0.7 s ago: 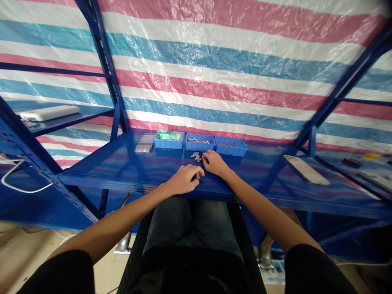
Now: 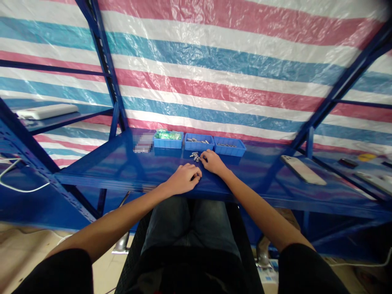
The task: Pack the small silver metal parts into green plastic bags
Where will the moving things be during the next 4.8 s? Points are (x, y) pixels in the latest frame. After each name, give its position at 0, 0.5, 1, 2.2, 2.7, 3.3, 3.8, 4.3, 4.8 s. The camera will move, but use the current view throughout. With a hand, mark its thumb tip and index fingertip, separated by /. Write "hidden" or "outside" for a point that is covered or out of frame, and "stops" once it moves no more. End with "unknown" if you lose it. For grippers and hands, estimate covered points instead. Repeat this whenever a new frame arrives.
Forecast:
small silver metal part: (201, 158) (199, 167) (199, 169) (200, 167) (200, 169) (201, 168) (201, 169) (231, 129) hidden
left hand: (198, 177)/(200, 178) (196, 169)/(198, 165) (199, 172)/(200, 171) (199, 169)/(197, 175) (199, 173)/(201, 169) (201, 170)/(200, 171) (200, 169)/(199, 172) (201, 170)/(202, 173) (200, 171)/(199, 176)
right hand: (202, 159)/(200, 159) (201, 170)/(200, 165) (201, 170)/(200, 169) (203, 170)/(200, 169) (202, 170)/(202, 175) (203, 172)/(200, 170) (202, 173)/(200, 168) (230, 134)/(231, 131) (207, 156)/(204, 151)

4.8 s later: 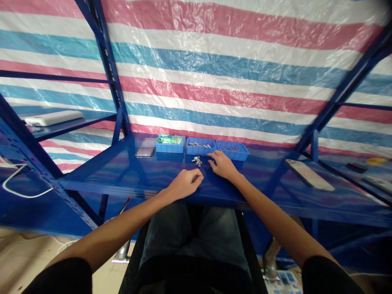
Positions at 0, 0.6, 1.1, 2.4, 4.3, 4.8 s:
small silver metal part: hidden (201, 162) (196, 168) (202, 157) hidden hidden
left hand: (202, 177)/(201, 182) (202, 180)/(202, 184) (193, 170)/(195, 170) (195, 166)/(196, 168) (201, 180)/(200, 180) (201, 180)/(200, 180)
right hand: (209, 161)/(206, 156) (203, 162)/(200, 161) (197, 169)/(199, 168) (206, 162)/(205, 159) (210, 165)/(206, 159) (199, 156)/(193, 156)

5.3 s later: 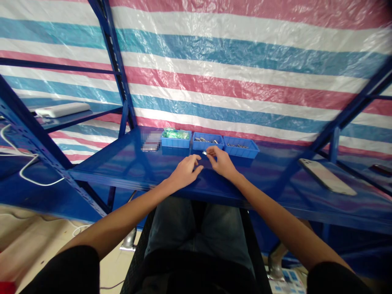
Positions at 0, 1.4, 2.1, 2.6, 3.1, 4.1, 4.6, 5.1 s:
silver metal sleeve: (205, 153) (205, 168) (260, 131) hidden hidden hidden hidden hidden
short silver metal part: hidden hidden (213, 162) (213, 162) (213, 162) (206, 166) stops
left hand: (202, 167)/(202, 160) (203, 165)/(201, 172) (201, 162)/(202, 154) (203, 166)/(202, 159) (203, 172)/(201, 166) (204, 168)/(204, 169) (204, 169)/(205, 168) (206, 171)/(208, 162)
right hand: (208, 155)/(205, 152) (206, 171)/(205, 168) (251, 136)/(254, 128) (231, 134)/(236, 128) (214, 163)/(212, 161) (207, 168)/(205, 166) stops

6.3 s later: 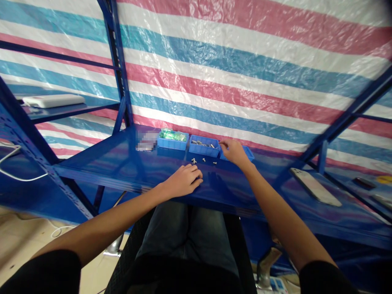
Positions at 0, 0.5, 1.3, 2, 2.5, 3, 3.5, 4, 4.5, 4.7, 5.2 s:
left hand: (203, 180)/(201, 180) (202, 180)/(201, 180) (202, 180)/(201, 180) (199, 176)/(198, 168) (198, 175)/(200, 167) (198, 175)/(198, 169) (196, 168)/(197, 172) (198, 168)/(198, 168) (192, 163)/(193, 168) (196, 168)/(195, 167) (194, 171)/(196, 172)
right hand: (222, 143)/(218, 143) (207, 143)/(207, 140) (212, 138)/(214, 127) (203, 171)/(199, 167) (203, 169)/(197, 159) (199, 171)/(198, 174) (198, 171)/(197, 170) (200, 167)/(198, 169) (205, 149)/(208, 142) (204, 148)/(207, 149) (204, 161)/(201, 158)

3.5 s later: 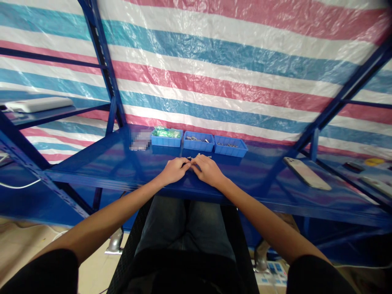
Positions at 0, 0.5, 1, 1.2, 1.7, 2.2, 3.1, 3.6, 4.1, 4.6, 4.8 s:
short silver metal part: hidden hidden hidden hidden hidden hidden hidden (230, 157) (244, 157) stops
left hand: (190, 163)/(191, 167) (191, 163)/(192, 163) (185, 159)/(187, 164) (189, 163)/(189, 162) (188, 167)/(190, 167) (192, 164)/(190, 156) (197, 157)/(195, 161) (192, 165)/(196, 166) (191, 165)/(195, 166) (192, 157)/(191, 153) (193, 157)/(192, 152)
right hand: (192, 166)/(191, 165) (194, 162)/(192, 165) (198, 145)/(201, 137) (197, 143)/(200, 144) (197, 156)/(195, 153) (192, 169)/(189, 165) (197, 160)/(195, 160) (207, 148)/(207, 140) (201, 147)/(202, 146) (193, 162)/(190, 159) (193, 160)/(191, 160)

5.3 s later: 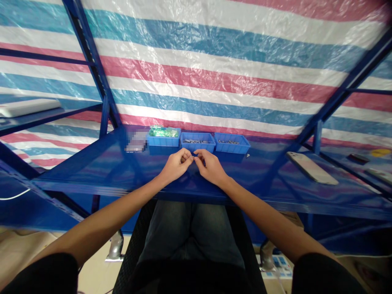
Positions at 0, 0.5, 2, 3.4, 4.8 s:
small silver metal pin: (194, 158) (201, 151) hidden (200, 165) (198, 165)
left hand: (193, 157)/(192, 159) (192, 155)/(194, 160) (195, 168)/(197, 169) (199, 168)/(201, 168) (197, 162)/(198, 165)
right hand: (196, 159)/(192, 155) (203, 153)/(201, 153) (198, 169)/(199, 170) (203, 166)/(201, 169) (200, 170)/(199, 164)

